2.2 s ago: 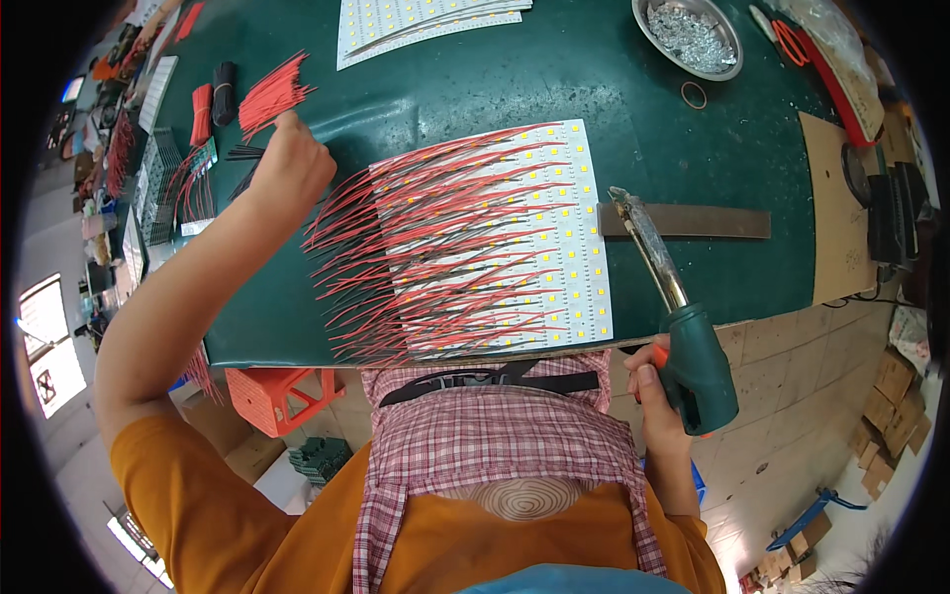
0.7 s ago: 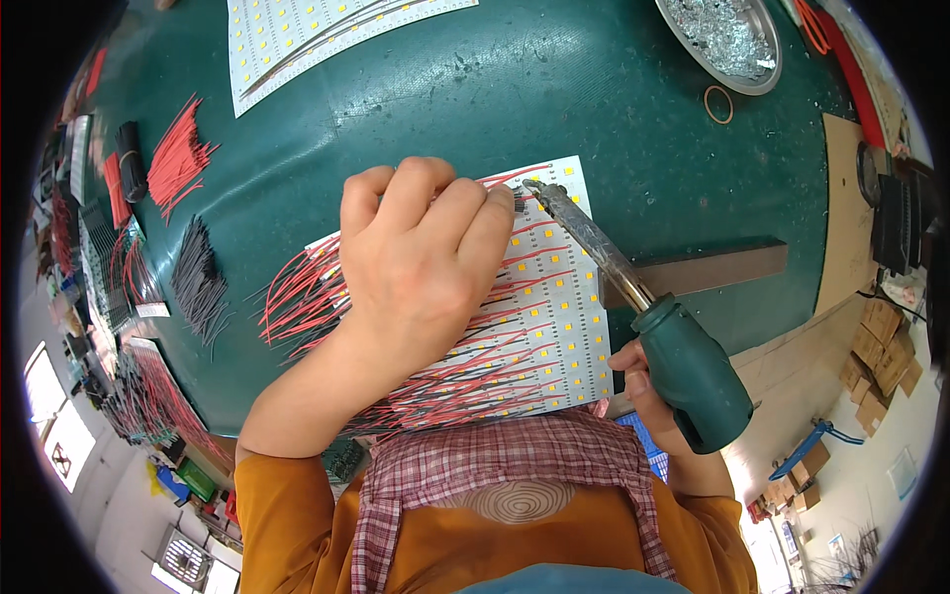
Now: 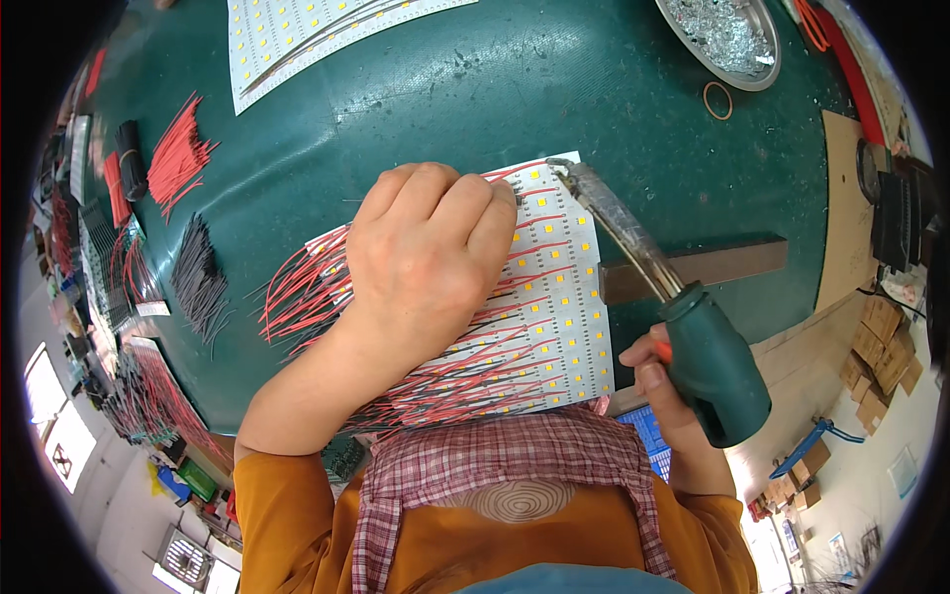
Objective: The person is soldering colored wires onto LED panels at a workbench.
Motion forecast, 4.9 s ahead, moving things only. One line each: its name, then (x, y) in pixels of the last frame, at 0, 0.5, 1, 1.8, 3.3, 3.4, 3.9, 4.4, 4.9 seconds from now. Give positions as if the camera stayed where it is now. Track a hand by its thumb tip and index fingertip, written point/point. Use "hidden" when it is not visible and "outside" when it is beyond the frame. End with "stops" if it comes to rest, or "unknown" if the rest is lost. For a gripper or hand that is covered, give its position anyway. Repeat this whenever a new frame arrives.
green soldering gun: (693, 315) (708, 314) (683, 321) (658, 341) (654, 344) (654, 344) (645, 348) (665, 341) (648, 343)
left hand: (486, 218)/(500, 188) (459, 197)/(478, 163) (518, 211)/(532, 186) (487, 242)/(502, 211) (494, 262)/(511, 224) (494, 261)/(511, 223) (498, 262)/(513, 228) (495, 236)/(509, 218) (500, 266)/(515, 235)
right hand: (628, 368)/(633, 336) (641, 369)/(647, 334) (636, 363)/(646, 338) (628, 379)/(629, 353) (621, 381)/(635, 341) (621, 382)/(634, 342) (624, 379)/(620, 360) (624, 377)/(627, 352) (601, 384)/(609, 361)

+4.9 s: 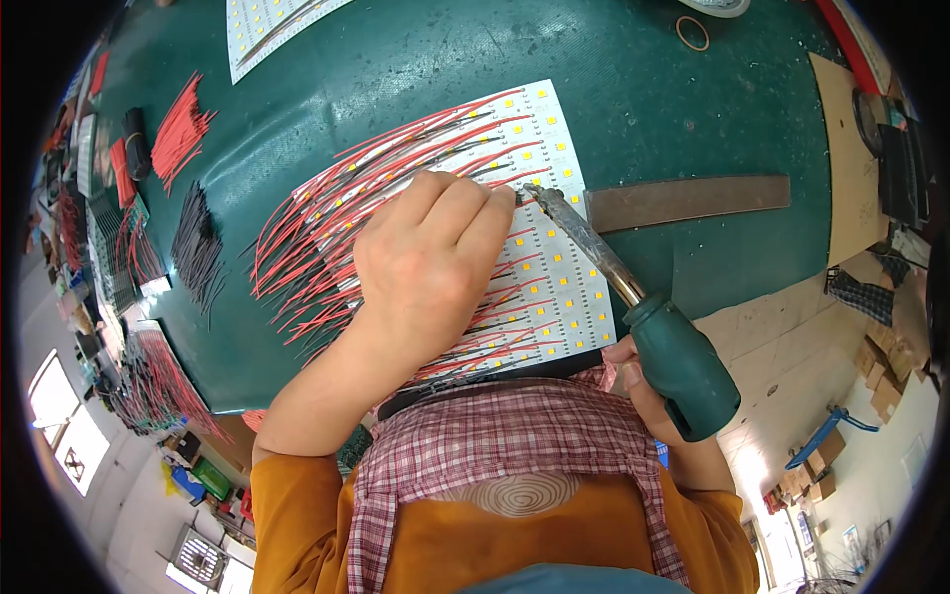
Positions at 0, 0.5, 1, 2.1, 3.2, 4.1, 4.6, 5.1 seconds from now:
green soldering gun: (658, 321) (661, 320) (645, 314) (655, 334) (652, 337) (656, 341) (633, 352) (642, 353)
left hand: (488, 231)/(501, 195) (481, 220)/(500, 197) (487, 230)/(500, 197) (480, 237)/(507, 215) (473, 238)/(491, 215) (483, 247)/(503, 231) (479, 263)/(502, 249) (482, 260)/(502, 247)
right hand: (609, 368)/(616, 341) (626, 358)/(622, 339) (614, 364)/(612, 340) (607, 374)/(618, 343) (601, 376)/(608, 352) (606, 383)/(606, 367) (600, 387)/(601, 367) (599, 385)/(599, 366)

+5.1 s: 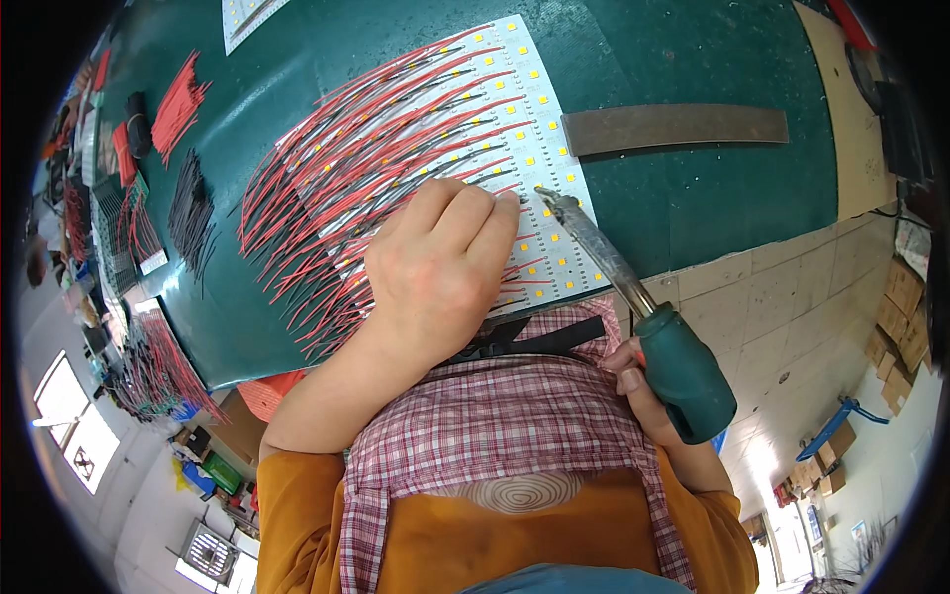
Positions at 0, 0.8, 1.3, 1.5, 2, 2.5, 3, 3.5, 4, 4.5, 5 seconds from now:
green soldering gun: (663, 330) (653, 339) (662, 340) (656, 336) (645, 329) (660, 327) (662, 335) (646, 337) (668, 329) (668, 302) (690, 293)
left hand: (486, 220)/(506, 204) (484, 239)/(511, 217) (488, 241)/(510, 215) (486, 235)/(507, 212) (487, 232)/(504, 208) (493, 239)/(503, 211) (482, 250)/(499, 222) (496, 244)/(514, 226) (498, 247)/(511, 227) (511, 271)/(519, 241) (493, 275)/(507, 247)
right hand: (618, 366)/(616, 344) (619, 374)/(618, 352) (620, 372)/(616, 358) (612, 375)/(611, 356) (610, 364)/(610, 348) (608, 369)/(606, 353) (612, 373)/(610, 358) (617, 367)/(615, 355) (615, 377)/(614, 360) (621, 356)/(621, 329) (625, 344)/(622, 307)

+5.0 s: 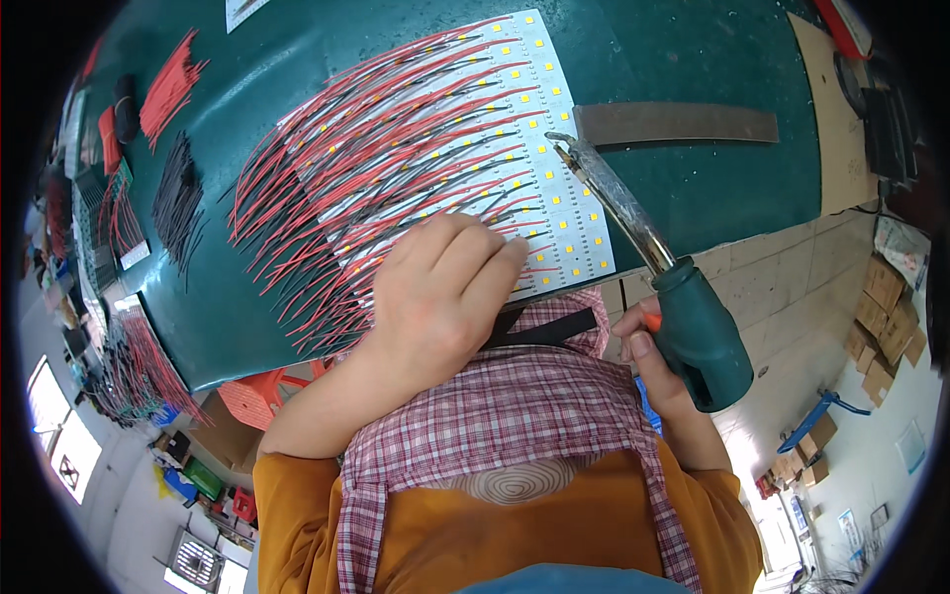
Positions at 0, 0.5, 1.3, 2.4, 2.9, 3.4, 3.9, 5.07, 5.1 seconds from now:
green soldering gun: (684, 291) (687, 280) (678, 288) (672, 301) (668, 295) (664, 298) (669, 309) (646, 362) (646, 361)
small bunch of black wires: hidden hidden (165, 164) (168, 251) (163, 289) (173, 286) hidden hidden hidden
left hand: (498, 272)/(515, 245) (174, 180)/(175, 161) (164, 174)/(163, 165) (163, 235)/(166, 236) (136, 301)/(137, 274) (140, 302)/(138, 276) (431, 255)/(476, 208) unknown
right hand: (622, 339)/(620, 303) (639, 327)/(651, 292) (625, 336)/(627, 308) (614, 342)/(622, 311) (610, 342)/(614, 307) (611, 345)/(609, 315) (612, 357)/(607, 336) (617, 382)/(615, 373) (617, 380)/(615, 373)

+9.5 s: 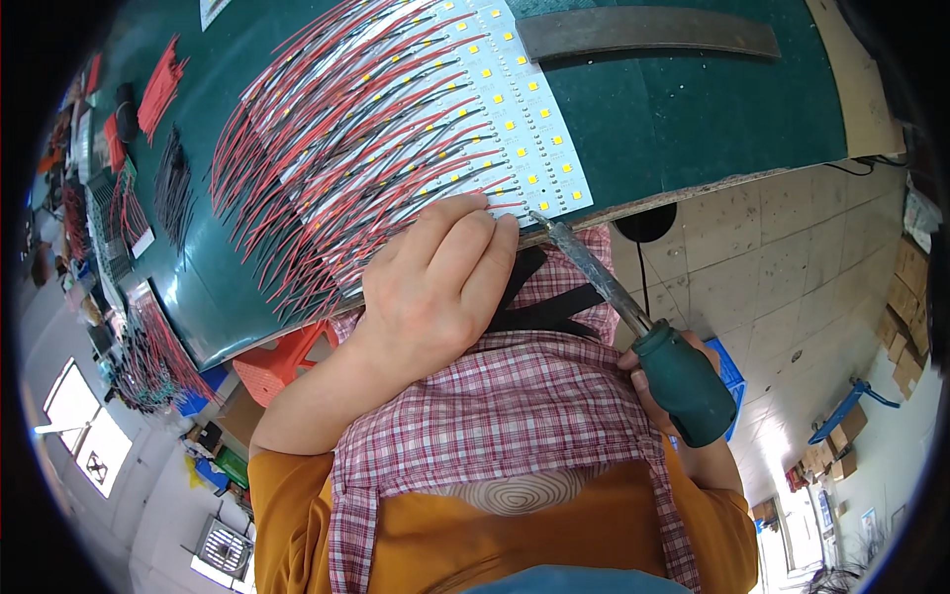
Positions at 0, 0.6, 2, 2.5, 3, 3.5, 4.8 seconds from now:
green soldering gun: (662, 345) (672, 346) (620, 45) (627, 57) (693, 195) (740, 160) (674, 212)
LED panel with red and black wires: (416, 108) (416, 108) (411, 123) (393, 159) (390, 183) stops
left hand: (483, 251)/(507, 220) (487, 248)/(511, 219) (401, 154)/(406, 139) (374, 207)/(379, 183) (405, 75)/(417, 43) unknown
right hand: (634, 363)/(635, 350) (635, 365)/(635, 351) (697, 86)/(669, 27) (704, 93)/(674, 42) (635, 275)/(642, 201) (671, 251)/(684, 187) (625, 290)/(625, 261)

